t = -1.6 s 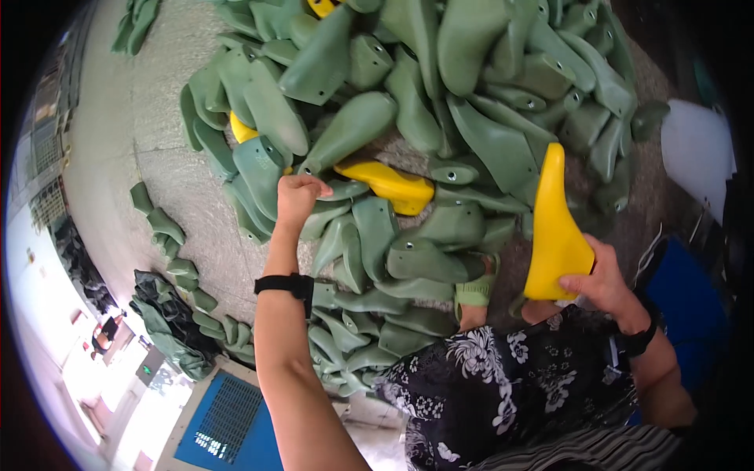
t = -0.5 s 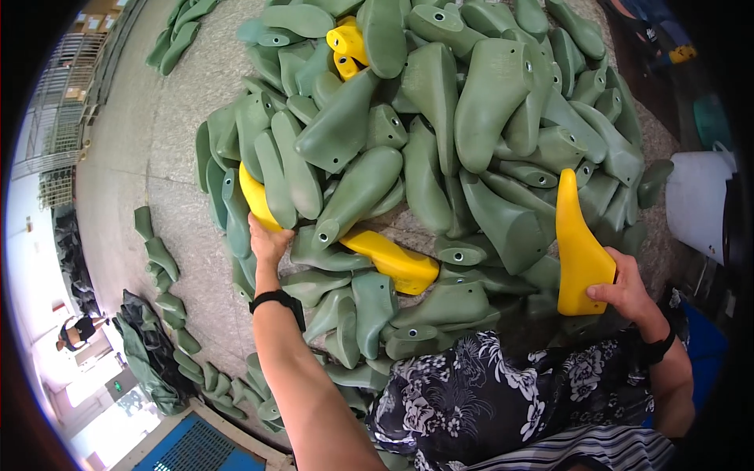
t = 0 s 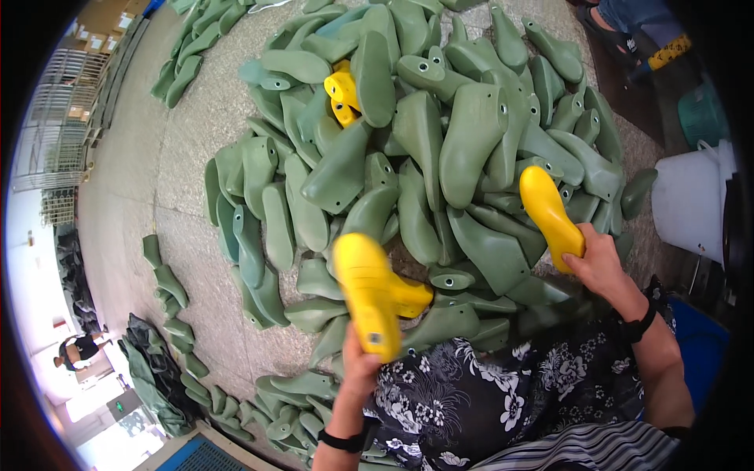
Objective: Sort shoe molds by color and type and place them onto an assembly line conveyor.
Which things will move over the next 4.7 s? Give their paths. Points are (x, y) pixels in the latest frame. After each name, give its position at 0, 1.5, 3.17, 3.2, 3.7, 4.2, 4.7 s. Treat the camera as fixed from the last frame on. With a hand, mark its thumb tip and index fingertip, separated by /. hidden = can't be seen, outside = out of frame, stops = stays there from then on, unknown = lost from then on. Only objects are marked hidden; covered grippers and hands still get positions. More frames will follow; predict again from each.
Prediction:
yellow shoe last: (366, 294) (508, 292) (508, 292) (508, 292) (508, 292) (462, 282) (450, 291)
yellow shoe last: (342, 86) (485, 261) hidden hidden hidden hidden hidden
yellow shoe last: (344, 113) (344, 113) (344, 113) (344, 113) (344, 113) (344, 113) (347, 148)
left hand: (382, 351)/(377, 312) (391, 293)/(387, 268) unknown
right hand: (568, 257)/(575, 235) (569, 271)/(577, 261) unknown

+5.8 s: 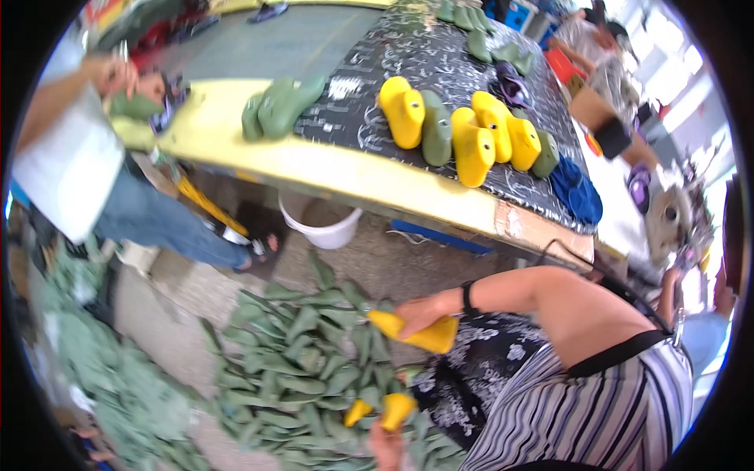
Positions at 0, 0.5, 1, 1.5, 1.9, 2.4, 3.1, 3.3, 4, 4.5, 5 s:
yellow shoe last: (418, 331) (505, 292) (530, 200) (544, 202) (554, 205) (554, 205) (554, 205) (554, 205) (554, 205) (554, 205) (564, 168)
yellow shoe last: (471, 147) (471, 147) (471, 147) (471, 147) (471, 147) (471, 147) (472, 134) (463, 127) (455, 121) stops
yellow shoe last: (396, 411) (466, 400) (570, 249) (588, 187) (590, 181) (596, 153) (546, 132) stops
green shoe last: (435, 127) (435, 127) (435, 127) (435, 127) (435, 127) (435, 127) (435, 127) (435, 127) (435, 127) (416, 109) (408, 123)
green shoe last: (544, 153) (544, 153) (544, 153) (544, 153) (544, 153) (546, 132) (548, 124) (547, 123) (542, 126) (550, 132) (550, 132)
left hand: (400, 424)/(386, 415) (444, 420)/(424, 405) (523, 302)/(536, 264) (562, 225)/(566, 210) (568, 218)/(573, 205) (578, 177)/(587, 170) (486, 167)/(474, 134) (473, 159)/(463, 130) (498, 147)/(468, 125) (425, 129)/(405, 119) (412, 135)/(388, 133)
right hand: (403, 340)/(400, 327) (501, 296)/(490, 277) (545, 225)/(546, 201) (565, 224)/(556, 200) (568, 174)/(567, 149) (554, 156)/(553, 134) (555, 152)/(550, 129) (553, 155)/(547, 132) (550, 152)/(545, 131) (577, 188)/(573, 169) (584, 168)/(568, 168)

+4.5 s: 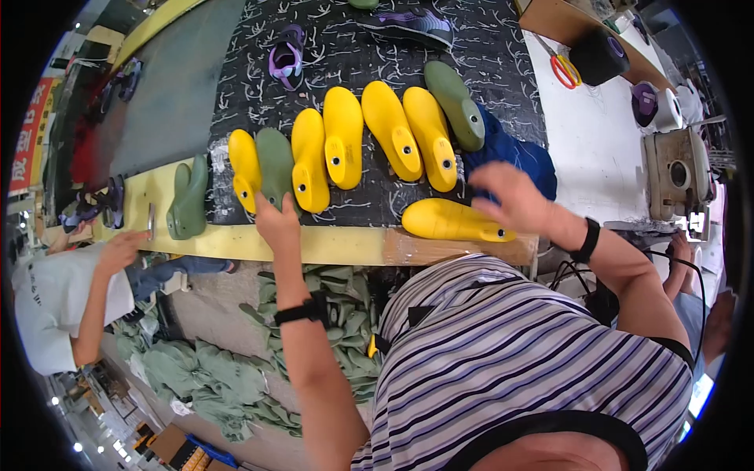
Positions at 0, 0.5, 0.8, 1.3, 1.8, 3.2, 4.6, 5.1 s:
yellow shoe last: (455, 221) (421, 229) (265, 163) (280, 154) (280, 154) (265, 20) hidden outside
yellow shoe last: (245, 170) (245, 170) (245, 170) (245, 170) (245, 170) (198, 186) (183, 181) (183, 181)
green shoe last: (275, 165) (246, 247) (293, 305) (351, 269) (399, 224) (377, 199) (377, 199) (372, 184)
left hand: (284, 194)/(264, 194) (245, 277)/(237, 266) (293, 327)/(285, 322) (355, 301)/(329, 290) (401, 257)/(377, 245) (204, 219)/(186, 211) (281, 201)/(254, 175) (366, 232)/(364, 193)
right hand: (480, 207)/(475, 181) (441, 241)/(435, 219) (259, 162)/(277, 154) (357, 252)/(344, 208) (414, 190)/(420, 181) (310, 11)/(313, 17) outside (363, 103)/(367, 81)

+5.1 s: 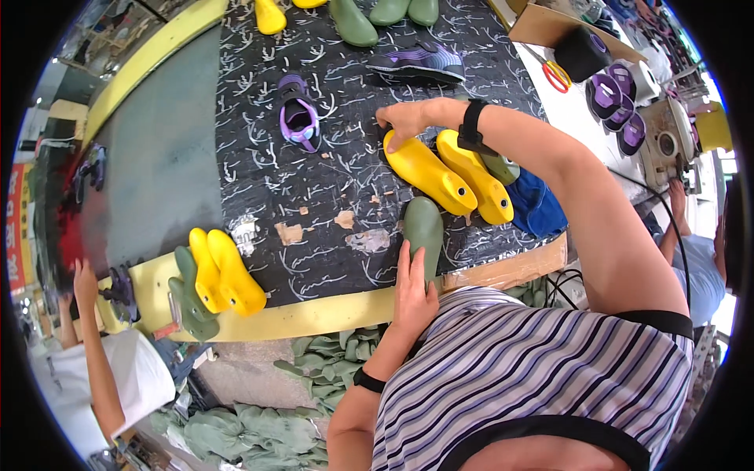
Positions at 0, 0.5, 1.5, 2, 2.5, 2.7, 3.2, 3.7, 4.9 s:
yellow shoe last: (477, 179) (477, 179) (468, 170) (429, 220) (312, 16) outside stops
yellow shoe last: (429, 173) (434, 180) (262, 259) stops
green shoe last: (423, 235) (412, 239) (408, 243) (408, 243) (408, 244) (406, 248) (401, 239) (400, 242) hidden
green shoe last: (501, 166) (501, 166) (501, 166) (501, 166) (501, 166) (501, 166) (480, 136) (448, 245) hidden
left hand: (430, 283)/(424, 249) (430, 284)/(426, 252) (493, 209)/(480, 183) (394, 252)/(391, 203) (432, 290)/(415, 253) (424, 286)/(400, 250) (423, 275)/(401, 246) (421, 291)/(391, 289) (383, 292)/(382, 296)
right hand: (391, 153)/(385, 127) (404, 147)/(407, 138) (319, 175)/(305, 156) (452, 181)/(440, 189) (339, 20)/(336, 23) (323, 23)/(322, 29) (485, 173)/(496, 145) (465, 239)/(463, 208) (541, 144)/(533, 138)

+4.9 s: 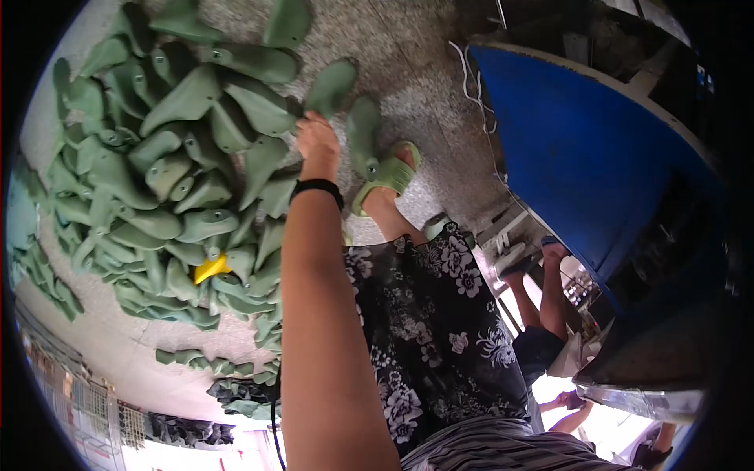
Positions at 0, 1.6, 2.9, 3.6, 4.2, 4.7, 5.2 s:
pair of green shoe lasts: (339, 106) (364, 330) hidden hidden hidden hidden hidden
left hand: (323, 117)/(308, 118) (394, 427)/(341, 408) unknown
right hand: (686, 335)/(681, 318) (689, 349)/(697, 331) unknown

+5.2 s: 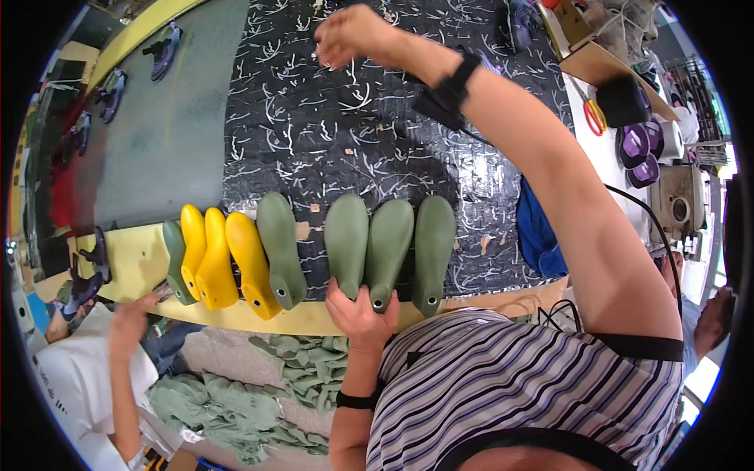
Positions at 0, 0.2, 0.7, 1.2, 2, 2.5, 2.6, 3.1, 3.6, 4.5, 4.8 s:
yellow shoe last: (216, 260) (216, 260) (216, 260) (216, 260) (216, 260) (202, 251) (196, 263) (177, 337) (177, 337) hidden hidden
yellow shoe last: (192, 248) (192, 248) (192, 248) (192, 248) (192, 248) (187, 228) (183, 236) (174, 262) (174, 262) hidden hidden
yellow shoe last: (251, 265) (251, 265) (251, 265) (251, 265) (249, 245) (242, 265) (242, 265) (227, 290) (208, 234) (226, 248) (232, 252)
green shoe last: (432, 253) (432, 253) (450, 260) (431, 59) outside outside outside outside outside hidden hidden
pair of green shoe lasts: (368, 247) (384, 239) (383, 236) (382, 240) (378, 247) (339, 239) (329, 241) (295, 244) stops
left hand: (392, 291)/(365, 283) (402, 284)/(378, 276) (400, 282)/(376, 274) (400, 283)/(374, 279) (264, 261)/(231, 260) (235, 253)/(203, 248) (228, 261)/(198, 256) (269, 294)/(237, 293) (227, 263)/(205, 251) (430, 387)/(426, 387) (384, 355)/(381, 352)
right hand: (317, 30)/(316, 41) (432, 168)/(448, 165) (464, 220)/(466, 207) (496, 68)/(482, 72) (423, 269)/(385, 219) (384, 260)/(329, 221) (375, 260)/(318, 224) (344, 255)/(294, 227) (402, 260)/(383, 230) (401, 241)/(378, 221) (385, 270)/(368, 251)

